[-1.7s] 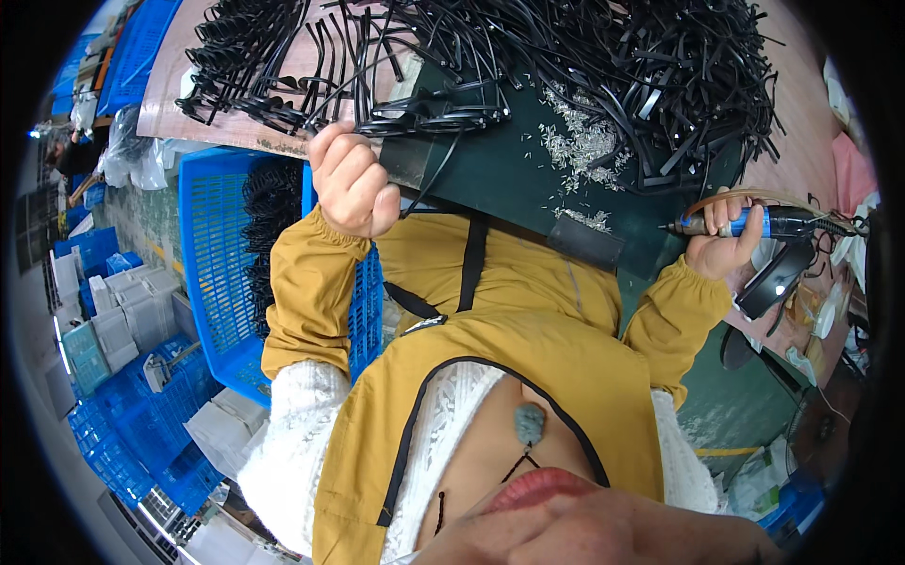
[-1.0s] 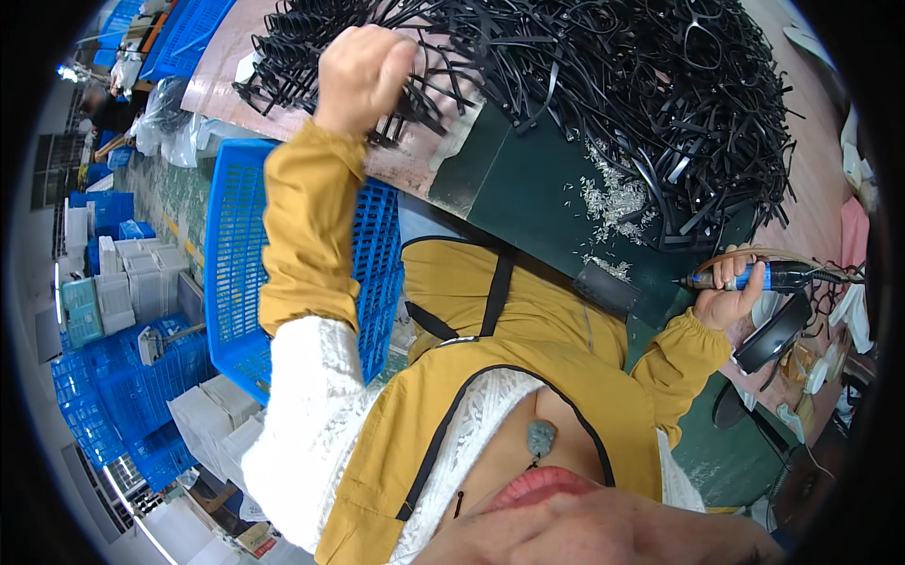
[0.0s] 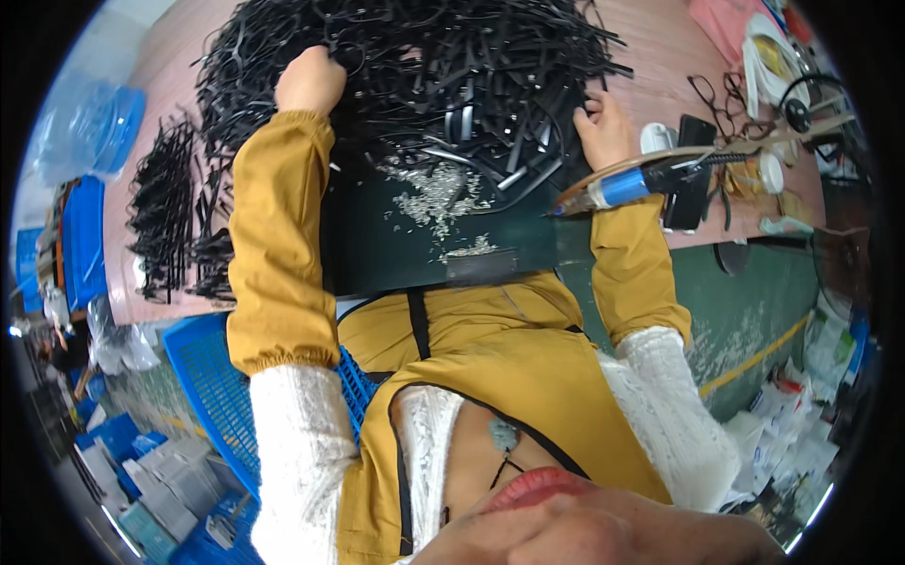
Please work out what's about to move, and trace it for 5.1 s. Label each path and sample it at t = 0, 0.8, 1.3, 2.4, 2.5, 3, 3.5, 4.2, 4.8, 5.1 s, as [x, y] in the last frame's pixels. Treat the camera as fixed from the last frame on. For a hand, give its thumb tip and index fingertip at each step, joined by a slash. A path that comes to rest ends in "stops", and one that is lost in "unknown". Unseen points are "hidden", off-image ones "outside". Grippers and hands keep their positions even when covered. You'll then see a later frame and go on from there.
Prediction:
blue and black electric screwdriver: [631, 185] [631, 185] [631, 185] [631, 185] [631, 185] [631, 185] [631, 185] [631, 185] [607, 163] [554, 171]
black eyeglass frame: [344, 59] [313, 188] [422, 288] [467, 315] [461, 312] [393, 286] [457, 320] [470, 323] [413, 280] [428, 307]
black temple arm: [587, 102] [617, 202] [540, 215] [538, 230] [539, 230] [411, 273] [468, 324] [484, 321] [426, 275] [435, 301]
black temple arm: hidden hidden hidden hidden hidden hidden [550, 243] [496, 219] [325, 186] [357, 241]
left hand: [331, 60]/[323, 61] [263, 194]/[278, 202] [429, 276]/[409, 257] [502, 315]/[459, 285] [498, 312]/[456, 281] [382, 257]/[405, 250] [448, 279]/[481, 283] [479, 293]/[505, 290] [412, 242]/[440, 237] [421, 280]/[452, 270]
right hand: [581, 111]/[589, 90] [615, 183]/[609, 170] [500, 238]/[502, 230] [494, 242]/[497, 235] [497, 244]/[498, 237] [317, 155]/[315, 150] [521, 241]/[516, 238] [481, 245]/[481, 235] [640, 116]/[603, 107] [599, 124]/[542, 119]

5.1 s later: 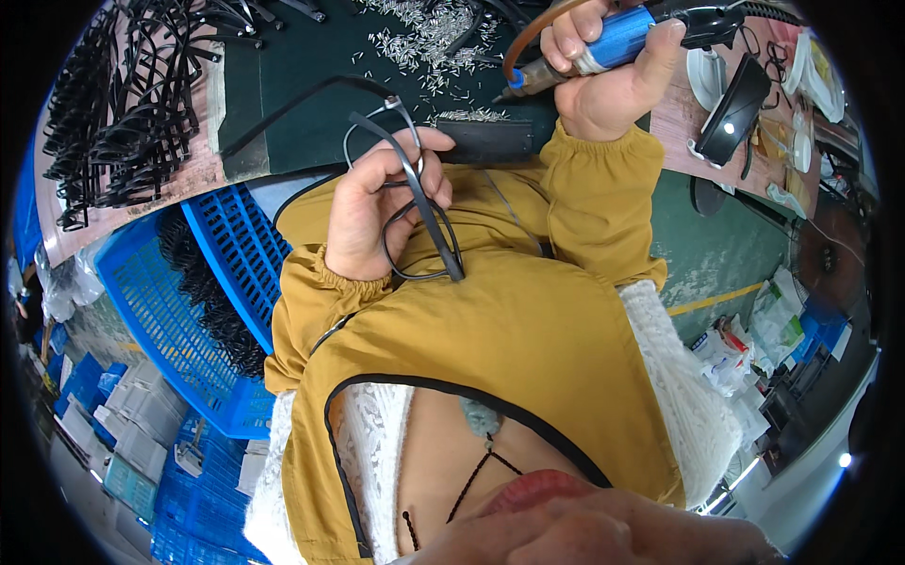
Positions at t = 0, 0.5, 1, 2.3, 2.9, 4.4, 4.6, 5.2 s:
blue and black electric screwdriver: [622, 38] [621, 66] [617, 118] [617, 53] [595, 73] [685, 62] stops
black eyeglass frame: [403, 191] [467, 236] [463, 233] [458, 182] [459, 229] [255, 126] [234, 128] [234, 128]
black temple arm: [414, 184] [452, 243] [442, 244] [549, 246] [523, 331] hidden hidden hidden
black temple arm: [304, 93] [409, 104] [389, 111] [553, 195] [549, 195] [310, 59] [291, 68] [291, 68]
black temple arm: hidden hidden hidden hidden hidden [617, 26] [626, 20] [749, 112]
left hand: [396, 152]/[442, 141] [476, 179]/[491, 177] [470, 175]/[482, 177] [468, 169]/[479, 145] [461, 214]/[493, 175] [260, 92]/[245, 50] [200, 18]/[202, 3] unknown
right hand: [690, 11]/outside [667, 34]/[621, 9] [613, 106]/[596, 74] outside [613, 23]/[589, 26] [603, 21]/[607, 11] [628, 21]/[619, 11] [729, 87]/[738, 78]

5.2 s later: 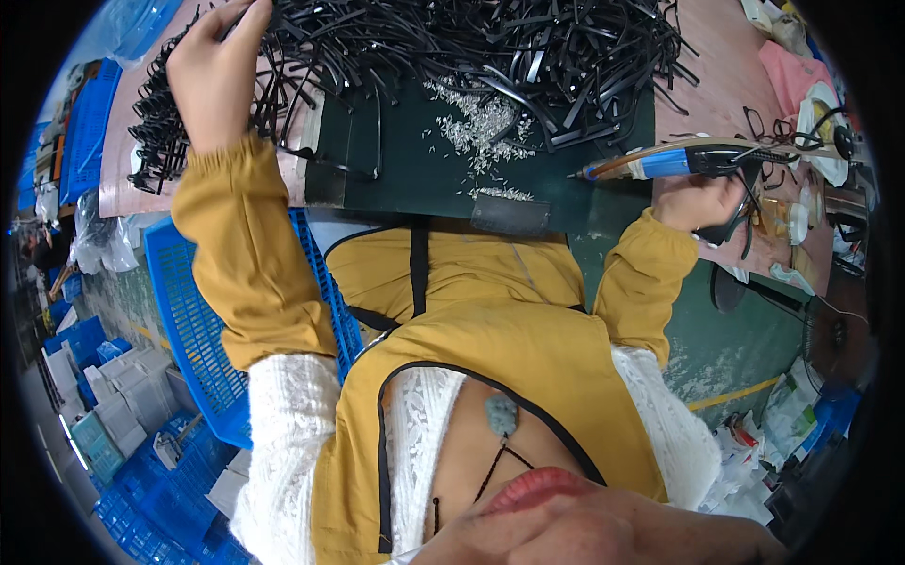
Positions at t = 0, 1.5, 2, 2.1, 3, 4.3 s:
blue and black electric screwdriver: [669, 161] [669, 161] [669, 161] [669, 161] [669, 161] [604, 185]
black eyeglass frame: [252, 20] [458, 248] [425, 213] [425, 211] [485, 273] [492, 283]
black temple arm: [738, 191] [571, 187] [517, 254] [518, 254] [513, 292] [428, 282]
black temple arm: hidden hidden hidden hidden [532, 177] [459, 174]
left hand: [255, 10]/outside [485, 240]/[459, 203] [428, 173]/[451, 177] [407, 164]/[451, 178] [502, 237]/[527, 246] [507, 236]/[522, 244]
right hand: [721, 170]/[729, 160] [519, 201]/[520, 184] [420, 42]/[403, 39] [489, 62]/[468, 44] [510, 205]/[515, 190] [650, 177]/[604, 167]

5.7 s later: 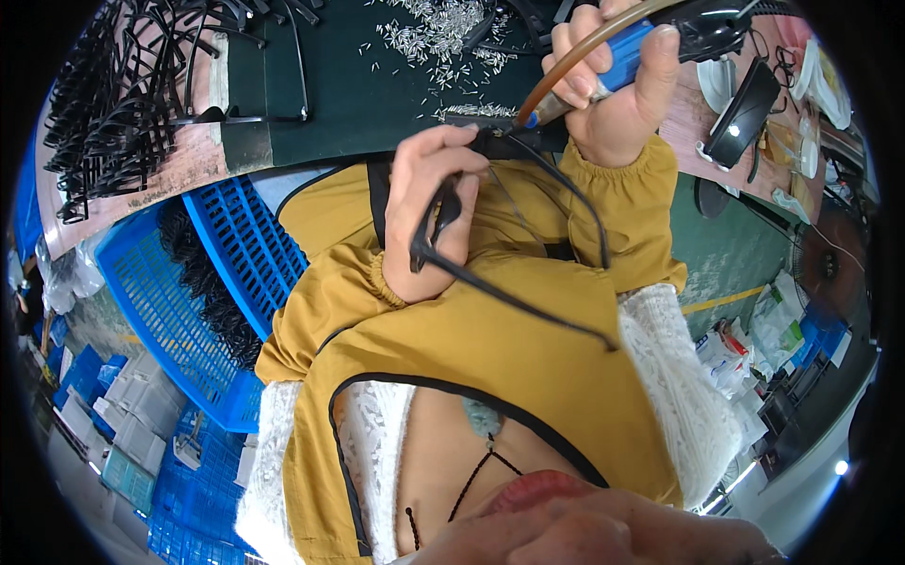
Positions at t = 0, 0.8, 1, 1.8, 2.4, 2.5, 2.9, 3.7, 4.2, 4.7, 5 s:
blue and black electric screwdriver: [626, 54] [586, 49] [677, 54] [696, 56] stops
black eyeglass frame: [445, 205] [458, 221] [304, 236] [250, 102] hidden hidden hidden hidden hidden hidden hidden
black eyeglass frame: hidden hidden hidden hidden hidden hidden hidden [398, 164] [446, 204] [439, 199] [371, 161]
black temple arm: [520, 304] [531, 326] [405, 268] hidden hidden hidden hidden hidden hidden hidden hidden
black temple arm: [573, 188] [551, 194] [455, 169] [302, 38] hidden hidden hidden hidden hidden hidden hidden
black temple arm: hidden hidden hidden [615, 35] hidden hidden hidden [579, 97] [567, 89] [570, 95] [516, 217]
left hand: [472, 177]/[480, 160] [456, 197]/[482, 170] [319, 206]/[316, 188] [271, 48]/[262, 67] unknown
right hand: [680, 10]/[615, 1] [631, 4]/[586, 5] [725, 39]/[668, 22] [598, 40]/[611, 21] [707, 61]/[715, 56] [676, 48]/[682, 37] [669, 40]/[677, 24] [530, 105]/[530, 100] [502, 99]/[504, 92] [497, 112]/[491, 102] outside

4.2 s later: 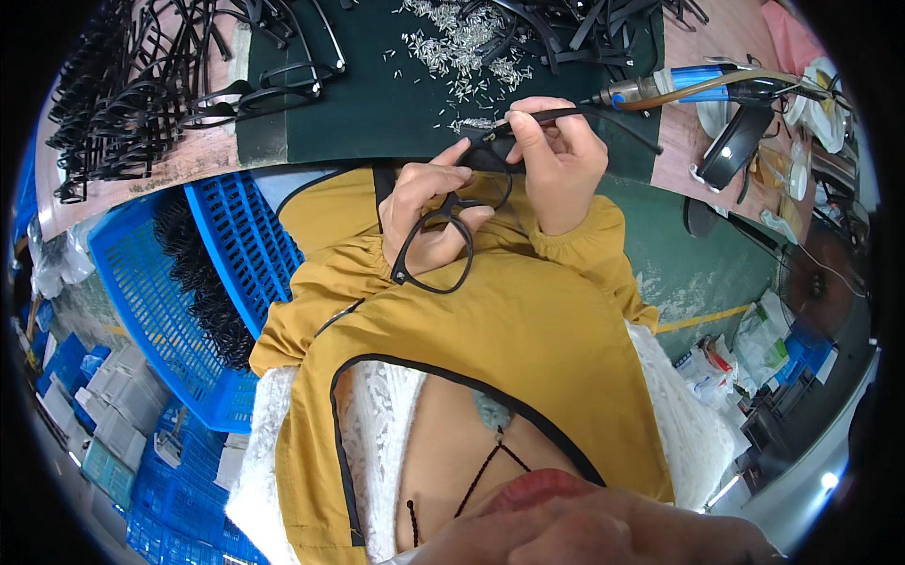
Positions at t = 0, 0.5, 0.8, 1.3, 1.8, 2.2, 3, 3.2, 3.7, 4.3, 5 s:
blue and black electric screwdriver: [700, 83] [700, 83] [700, 83] [700, 83] [700, 83] [700, 83] [691, 94] [665, 76] [643, 129] [646, 115] [639, 93]
black eyeglass frame: [452, 212] [447, 207] [384, 166] [397, 158] [468, 219] [465, 217] [433, 170] [430, 183] [485, 240] [483, 239] [468, 188]
black temple arm: [577, 110] [580, 116] [523, 228] [520, 213] [462, 289] [463, 298] [428, 333] [397, 330] [394, 252] [448, 243] [564, 246]
black temple arm: hidden hidden hidden [672, 146] [570, 114] [547, 104] [328, 29] [305, 82] [432, 111] [468, 121] [524, 174]
left hand: [491, 213]/[452, 174] [484, 203]/[441, 162] [390, 141]/[406, 116] [356, 107]/[423, 112] [488, 181]/[523, 189] [488, 180]/[520, 181] [447, 111]/[472, 92] [432, 138]/[473, 132] [503, 185]/[519, 185] [495, 179]/[516, 189] [490, 172]/[496, 145]
right hand: [516, 115]/[518, 109] [510, 127]/[506, 117] outside [621, 114]/[594, 98] [519, 128]/[519, 116] [506, 118]/[505, 110] [730, 68]/[707, 38] [714, 54]/[675, 20] [705, 141]/[643, 85] [704, 112]/[643, 72] [696, 57]/[642, 29]

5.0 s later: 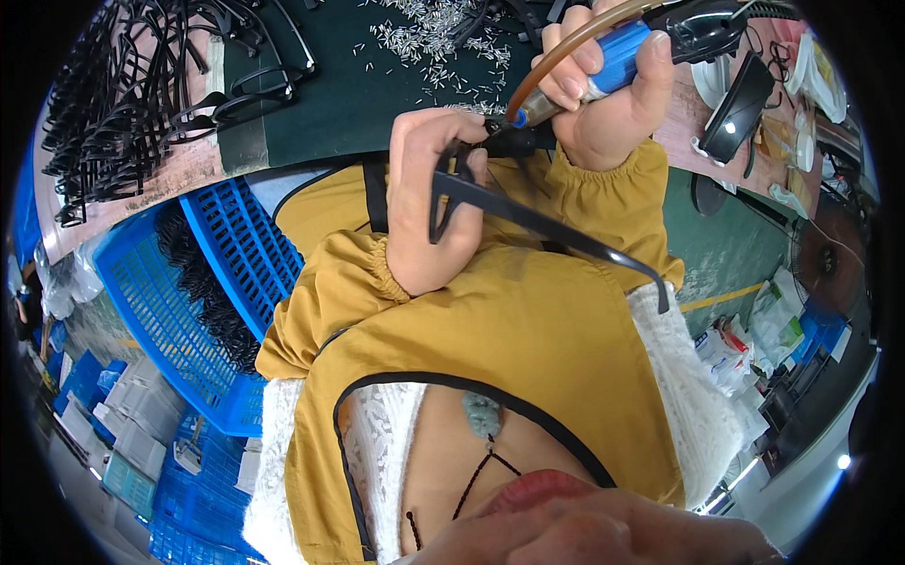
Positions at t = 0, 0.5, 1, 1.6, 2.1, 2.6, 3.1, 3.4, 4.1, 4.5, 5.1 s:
blue and black electric screwdriver: [619, 56] [612, 62] [602, 59] [598, 55] [610, 55] [623, 42] [697, 41] stops
black eyeglass frame: [452, 177] [463, 221] [481, 226] [462, 227] [455, 227] [413, 220] [210, 126] [230, 116] hidden hidden hidden
black eyeglass frame: hidden hidden hidden hidden hidden hidden hidden hidden outside outside [480, 79]
black temple arm: [554, 230] [525, 327] [545, 333] [522, 332] [517, 331] [503, 299] hidden hidden hidden hidden hidden
black temple arm: [510, 157] [557, 201] [557, 191] [555, 179] [555, 186] [542, 178] [260, 40] hidden hidden hidden hidden
black temple arm: hidden hidden hidden hidden hidden hidden hidden [596, 39] [646, 116] [661, 142] [641, 174]
left hand: [470, 157]/[471, 128] [468, 204]/[497, 162] [470, 208]/[503, 168] [467, 204]/[498, 171] [464, 206]/[492, 171] [422, 186]/[428, 163] [178, 154]/[122, 136] [260, 65]/[250, 70] unknown
right hand: [680, 14]/outside [678, 29]/[603, 6] [641, 16]/[579, 10] [648, 24]/[582, 10] [659, 25]/[597, 10] [670, 24]/[605, 3] [664, 35]/[643, 11] [600, 52]/[609, 29] [646, 125]/[653, 124] [640, 152]/[642, 147] [613, 147]/[612, 134]

